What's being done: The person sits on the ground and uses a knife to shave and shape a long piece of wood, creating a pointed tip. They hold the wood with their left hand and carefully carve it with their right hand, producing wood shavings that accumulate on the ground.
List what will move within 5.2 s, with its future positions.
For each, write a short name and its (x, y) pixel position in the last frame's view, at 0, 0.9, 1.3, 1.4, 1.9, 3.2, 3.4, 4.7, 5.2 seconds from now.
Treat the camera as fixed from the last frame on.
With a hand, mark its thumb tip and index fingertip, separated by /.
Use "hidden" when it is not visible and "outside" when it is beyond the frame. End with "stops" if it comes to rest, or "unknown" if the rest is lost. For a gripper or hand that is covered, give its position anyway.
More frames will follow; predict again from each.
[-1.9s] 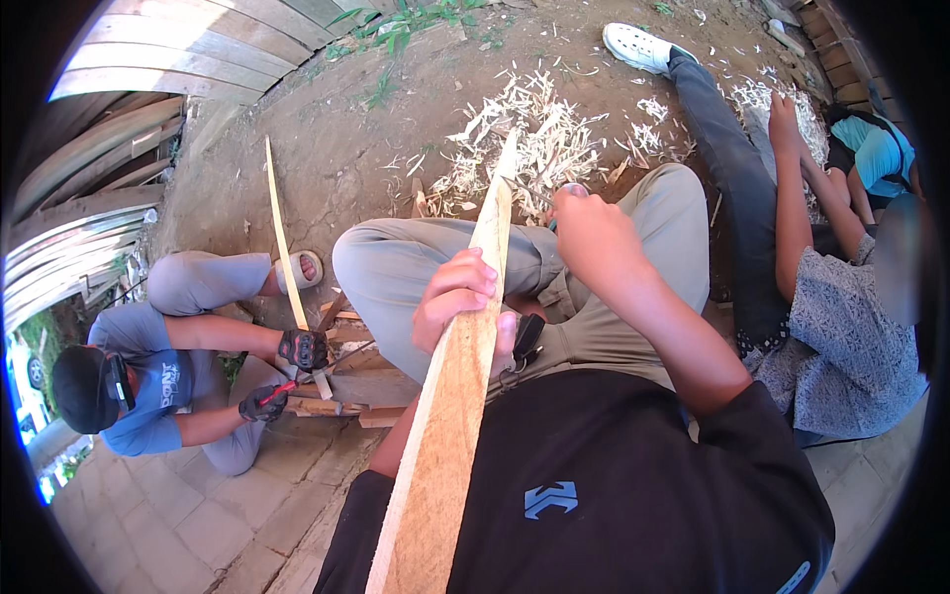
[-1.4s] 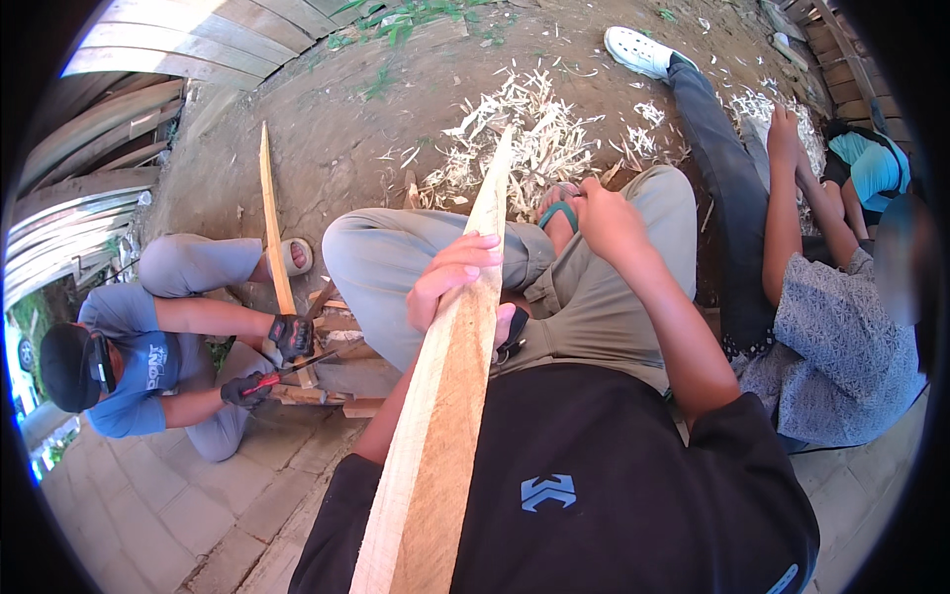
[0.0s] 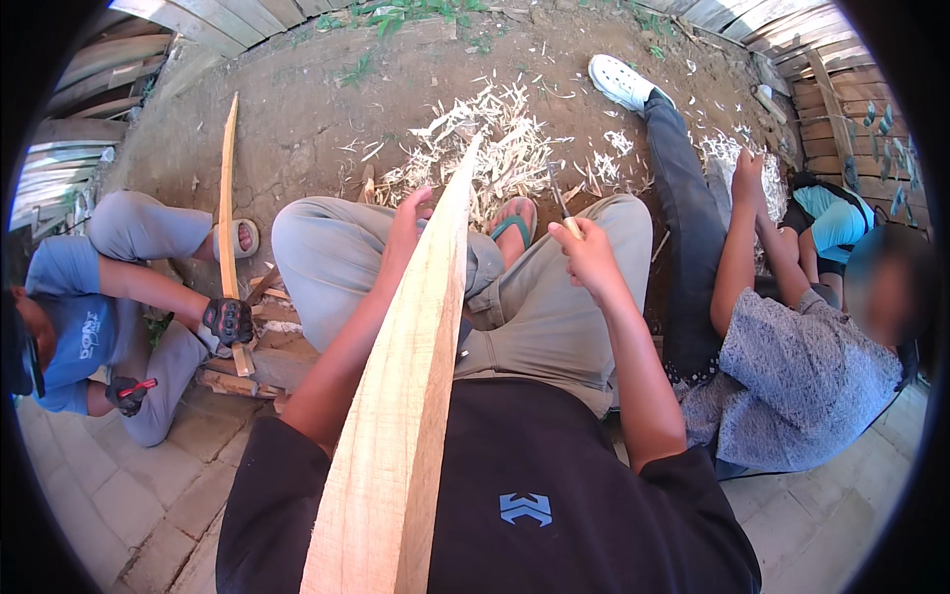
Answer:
long tapered wooden stick: (416, 356) (383, 380) (375, 393) (375, 391) (273, 368) outside (405, 3) outside outside
carving knife with wooden handle: (564, 208) hidden hidden hidden hidden (494, 118) (469, 115) (426, 82) (424, 80)
left hand: (457, 238)/(425, 189) (462, 320)/(403, 270) (435, 303)/(395, 283) (433, 306)/(396, 286) (380, 270)/(349, 232) unknown
right hand: (553, 225)/(558, 231) (449, 170)/(438, 180) (439, 176)/(428, 188) (440, 181)/(429, 193) (432, 167)/(421, 179) (501, 150)/(495, 153) (481, 144)/(482, 146) (429, 102)/(431, 106) (432, 105)/(434, 109)

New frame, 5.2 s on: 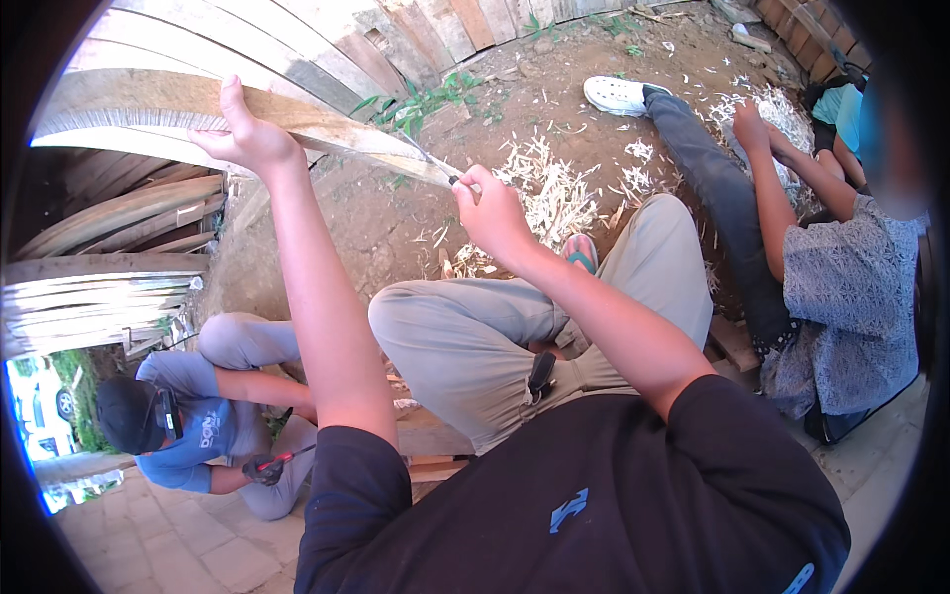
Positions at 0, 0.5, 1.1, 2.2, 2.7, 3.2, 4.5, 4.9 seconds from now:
long tapered wooden stick: (252, 110) (256, 115) (269, 106) (280, 103) (347, 120) (346, 138) (302, 109) (282, 108)
carving knife with wooden handle: (442, 171) (428, 164) (444, 161) (478, 178) (482, 177) (448, 167) (472, 173) (459, 167)
left hand: (229, 83)/(200, 96) (228, 80)/(195, 98) (236, 76)/(191, 114) (243, 70)/(199, 106) (255, 53)/(213, 84) (256, 75)/(228, 54) (243, 66)/(204, 103) (235, 77)/(194, 121)
right hand: (456, 187)/(460, 189) (447, 178)/(451, 179) (453, 180)/(455, 182) (486, 187)/(489, 190) (486, 180)/(491, 183) (461, 171)/(468, 173) (473, 177)/(477, 181) (470, 178)/(473, 180)

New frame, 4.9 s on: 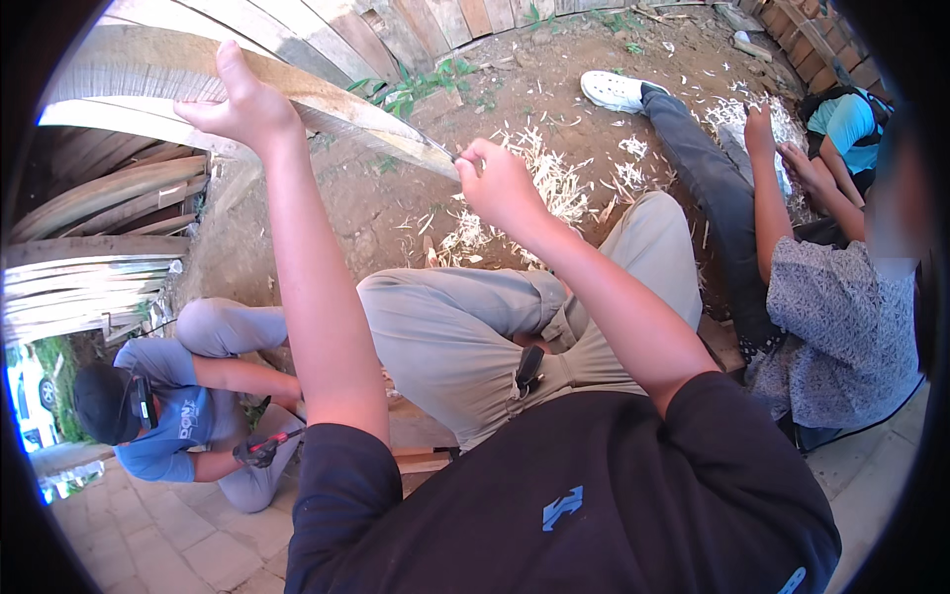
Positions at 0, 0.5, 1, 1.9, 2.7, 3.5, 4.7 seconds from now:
long tapered wooden stick: (270, 83) (260, 97) (261, 103) (244, 124) (245, 127) (251, 125) (271, 145)
carving knife with wooden handle: (450, 153) (463, 171) (470, 177) (461, 182) (473, 187) (493, 193) (521, 203)
left hand: (223, 48)/(177, 97) (212, 67)/(173, 105) (208, 73)/(175, 100) (199, 96)/(163, 142) (198, 95)/(164, 151) (197, 96)/(162, 148) (173, 119)/(155, 133)
right hand: (461, 165)/(464, 167) (469, 179)/(472, 183) (477, 186)/(480, 189) (477, 194)/(481, 197) (481, 193)/(481, 197) (496, 198)/(499, 201) (521, 209)/(525, 211)

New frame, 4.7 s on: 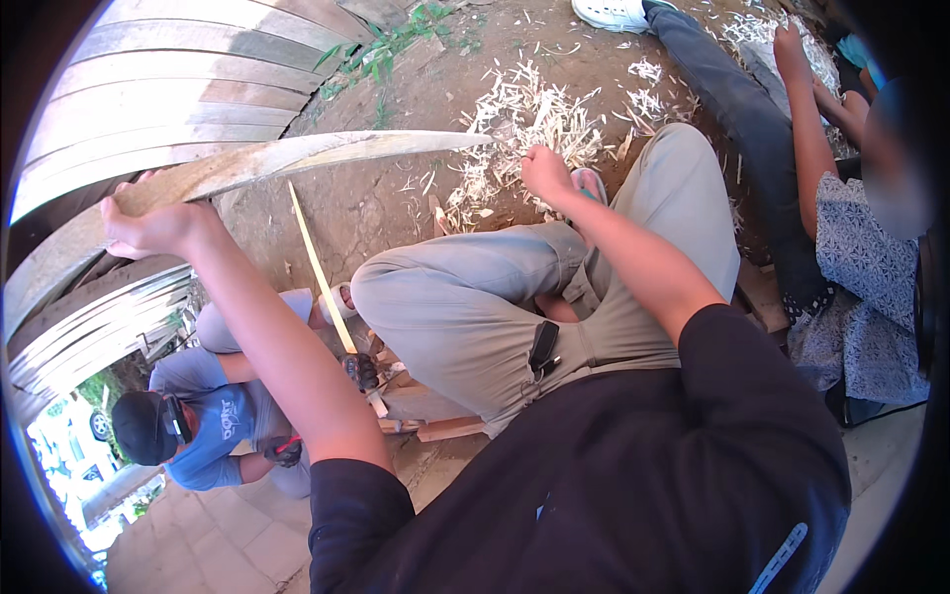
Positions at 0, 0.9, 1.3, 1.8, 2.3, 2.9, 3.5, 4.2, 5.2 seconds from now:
long tapered wooden stick: (215, 174) (183, 174) (181, 159) (306, 60) (260, 103) (287, 95) (322, 80) (286, 101) (227, 144)
carving knife with wooden handle: (521, 150) (517, 143) (504, 113) (529, 74) (413, 57) (417, 49) (590, 25) (574, 13) (548, 90)
left hand: (107, 202)/(104, 212) (89, 244)/(108, 179) (107, 163)/(117, 163) (165, 51)/(192, 16) (119, 72)/(158, 17) (140, 60)/(163, 33) (143, 37)/(146, 35) (129, 86)/(131, 84) (119, 169)/(136, 130)
right hand: (521, 157)/(526, 158) (514, 153)/(524, 146) (516, 129)/(523, 123) (567, 64)/(558, 51) (439, 44)/(452, 20) (443, 23)/(458, 10) (591, 3)/(573, 17) (569, 11)/(562, 26) (549, 79)/(541, 97)

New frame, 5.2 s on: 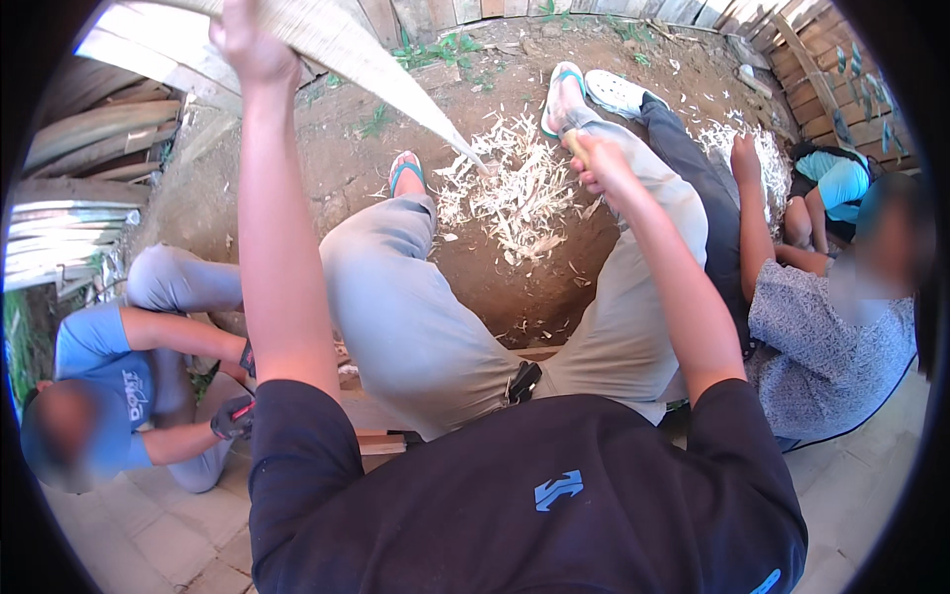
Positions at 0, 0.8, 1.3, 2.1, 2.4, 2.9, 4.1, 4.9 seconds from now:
long tapered wooden stick: (341, 45) (407, 42) (424, 71) (431, 1) (442, 5) (399, 28) (360, 35) (354, 35)
carving knife with wooden handle: (573, 143) (585, 173) outside (522, 77) (504, 73) (512, 109) (482, 106) (478, 104)
right hand: (579, 135)/(565, 146) (590, 169)/(576, 177) outside/(632, 2) (542, 78)/(554, 95) (523, 74)/(542, 91) (535, 106)/(533, 110) (509, 113)/(502, 119) (500, 124)/(500, 126)

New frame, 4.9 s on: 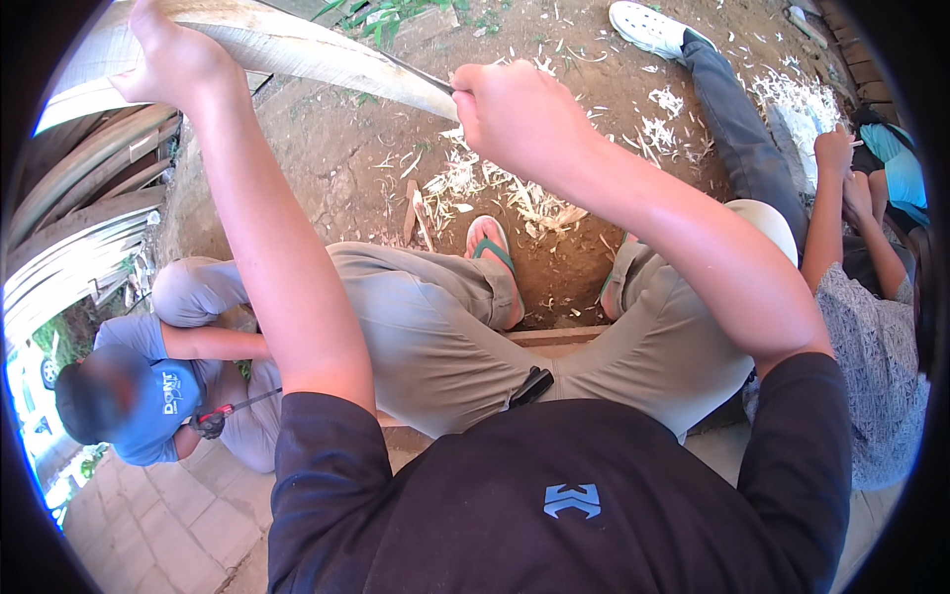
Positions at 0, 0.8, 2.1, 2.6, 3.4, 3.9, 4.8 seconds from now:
long tapered wooden stick: (260, 42) (238, 44) (218, 61) (230, 64) (231, 61) (265, 40) (227, 82)
carving knife with wooden handle: (438, 83) (429, 82) (423, 90) (432, 100) (477, 119) (436, 84) hidden
left hand: (154, 7)/(119, 59) (147, 16)/(121, 63) (136, 35)/(132, 29) (143, 38)/(141, 33) (133, 42)/(144, 22) (123, 56)/outside (98, 113)/(138, 44)
right hand: (472, 107)/(476, 106) (465, 109)/(468, 106) (446, 105)/(452, 108) (456, 117)/(462, 116) (485, 128)/(492, 128) (475, 105)/(480, 106) (537, 146)/(529, 137)

